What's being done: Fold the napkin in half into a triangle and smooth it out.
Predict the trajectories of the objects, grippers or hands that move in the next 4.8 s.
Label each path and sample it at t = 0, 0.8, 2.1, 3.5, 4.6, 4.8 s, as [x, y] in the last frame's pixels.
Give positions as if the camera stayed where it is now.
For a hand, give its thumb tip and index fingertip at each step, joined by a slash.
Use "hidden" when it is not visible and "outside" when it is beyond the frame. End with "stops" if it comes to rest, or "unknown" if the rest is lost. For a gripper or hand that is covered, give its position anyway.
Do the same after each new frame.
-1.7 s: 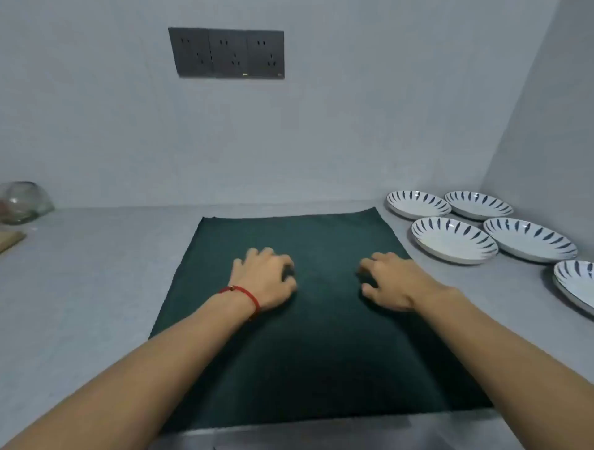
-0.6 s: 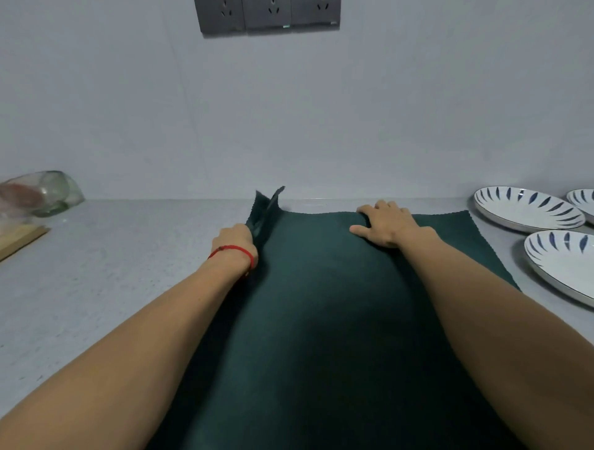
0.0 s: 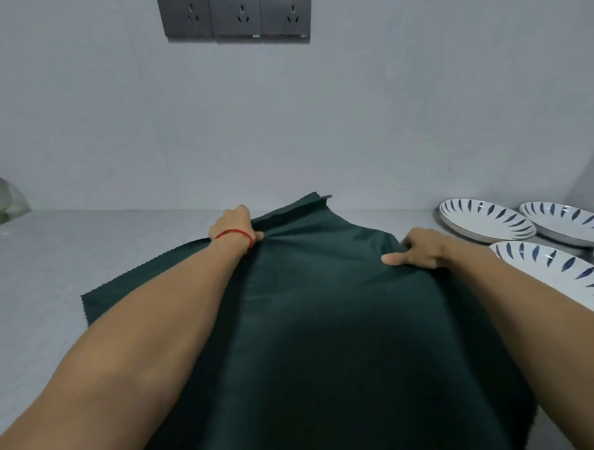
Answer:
dark green cloth napkin: [320, 315] [314, 354] [302, 422] [305, 438] [306, 279] [307, 278]
left hand: [261, 235]/[242, 224] [310, 317]/[304, 279] outside outside [279, 217]/[276, 213] [278, 216]/[274, 212]
right hand: [380, 259]/[406, 266] [351, 318]/[368, 284] outside outside [336, 214]/[339, 217] [335, 215]/[341, 218]

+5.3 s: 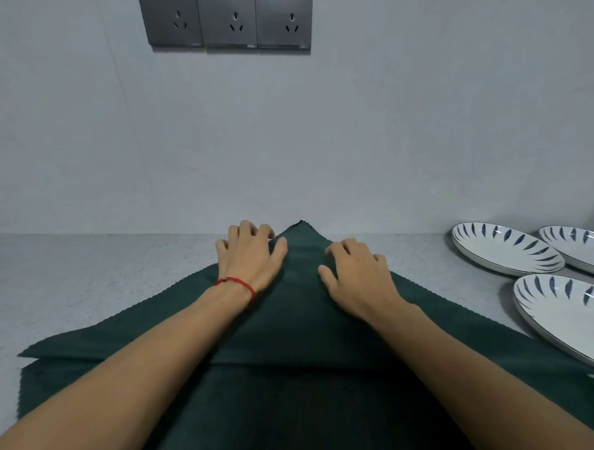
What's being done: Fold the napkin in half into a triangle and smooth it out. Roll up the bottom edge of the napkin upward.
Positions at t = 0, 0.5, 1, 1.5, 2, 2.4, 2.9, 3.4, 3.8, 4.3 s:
dark green cloth napkin: [302, 311] [298, 302] [317, 303] [303, 306] [302, 304] [304, 303] [295, 295] [303, 298] [302, 308] [303, 307]
left hand: [280, 237]/[273, 236] [283, 315]/[269, 279] [287, 317]/[271, 284] [257, 322]/[241, 287] [259, 318]/[242, 283] [276, 305]/[263, 276] [302, 330]/[291, 291] [287, 335]/[296, 320] [297, 365]/[303, 358] [300, 356]/[306, 354]
right hand: [322, 262]/[328, 253] [306, 332]/[314, 292] [444, 337]/[439, 300] [350, 357]/[347, 312] [349, 356]/[347, 310] [339, 315]/[338, 293] [301, 278]/[309, 261] [319, 338]/[314, 321] [316, 377]/[319, 372] [321, 369]/[318, 369]

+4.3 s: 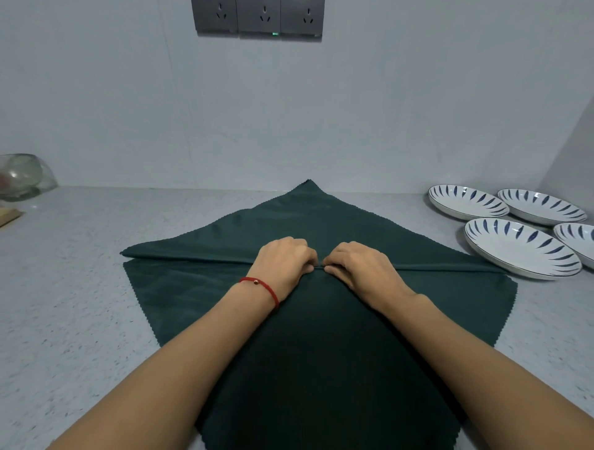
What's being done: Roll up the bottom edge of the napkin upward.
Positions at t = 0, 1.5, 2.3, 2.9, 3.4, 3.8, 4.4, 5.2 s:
dark green cloth napkin: [313, 232] [319, 241] [318, 257] [316, 260] [315, 260] [314, 259] [317, 257] [319, 253]
left hand: [312, 258]/[316, 258] [288, 268]/[292, 274] [280, 295]/[294, 291] [263, 323]/[278, 310] [294, 311]/[289, 307] [296, 306]/[296, 295] [303, 284]/[307, 285] [317, 289]/[312, 296]
right hand: [326, 265]/[323, 268] [409, 290]/[392, 287] [450, 306]/[432, 301] [332, 308]/[337, 313] [324, 301]/[325, 297] [327, 303]/[331, 299] [327, 290]/[335, 299] [323, 295]/[330, 297]

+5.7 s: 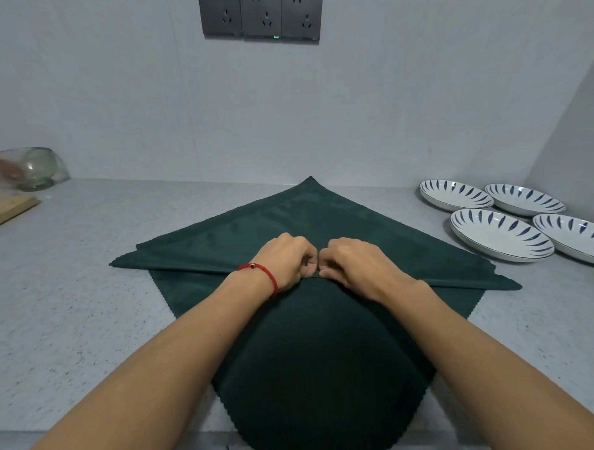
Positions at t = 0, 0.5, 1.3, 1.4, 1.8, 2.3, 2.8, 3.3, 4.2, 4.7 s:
left hand: [302, 267]/[305, 271] [311, 268]/[308, 273] [313, 261]/[312, 268] [314, 260]/[312, 266] [306, 262]/[310, 269] [306, 263]/[309, 268] [304, 262]/[306, 265] [306, 259]/[306, 261] [302, 258]/[305, 262] [298, 254]/[304, 258]
right hand: [320, 267]/[328, 270] [317, 268]/[327, 271] [318, 269]/[323, 274] [316, 269]/[322, 274] [325, 262]/[326, 266] [321, 262]/[327, 269] [323, 261]/[325, 267] [320, 263]/[324, 269] [324, 256]/[327, 260] [326, 254]/[329, 263]

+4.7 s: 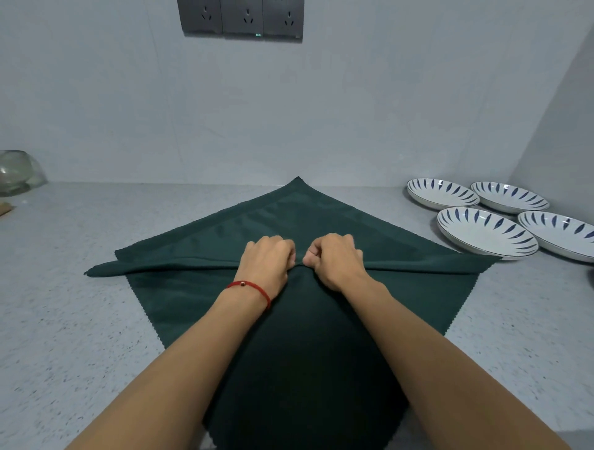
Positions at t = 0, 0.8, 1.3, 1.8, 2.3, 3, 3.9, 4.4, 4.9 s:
left hand: [284, 257]/[289, 261] [283, 255]/[287, 257] [281, 253]/[285, 258] [276, 254]/[280, 255] [273, 248]/[276, 247] [265, 249]/[262, 249] [226, 250]/[229, 254] [227, 246]/[227, 251] [226, 240]/[226, 241]
right hand: [312, 257]/[315, 266] [312, 249]/[314, 258] [311, 250]/[316, 254] [314, 249]/[319, 254] [321, 253]/[319, 256] [323, 250]/[329, 251] [359, 256]/[365, 263] [358, 251]/[358, 254] [361, 243]/[363, 249]

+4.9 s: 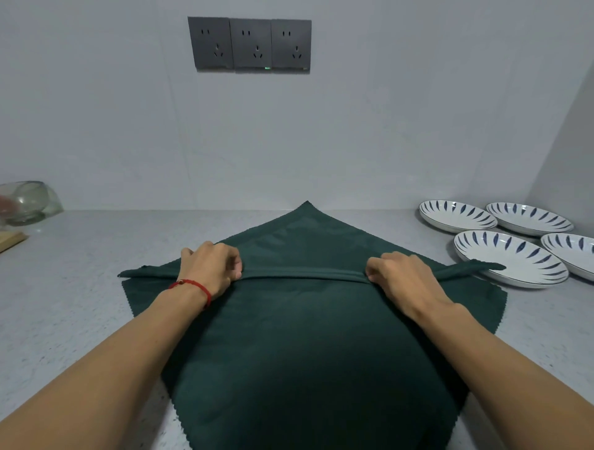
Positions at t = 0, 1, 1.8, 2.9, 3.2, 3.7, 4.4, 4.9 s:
dark green cloth napkin: [306, 259] [307, 257] [304, 254] [303, 249] [302, 249] [303, 245] [301, 241] [302, 239]
left hand: [234, 268]/[235, 270] [242, 273]/[241, 275] [239, 261]/[241, 266] [247, 253]/[249, 255] [247, 252]/[247, 255] [240, 248]/[247, 250] [248, 246]/[248, 248] [246, 244]/[251, 244]
right hand: [375, 271]/[377, 278] [368, 271]/[369, 276] [366, 262]/[369, 268] [357, 255]/[359, 259] [353, 254]/[355, 258] [353, 248]/[353, 254] [348, 250]/[351, 255] [348, 243]/[350, 251]

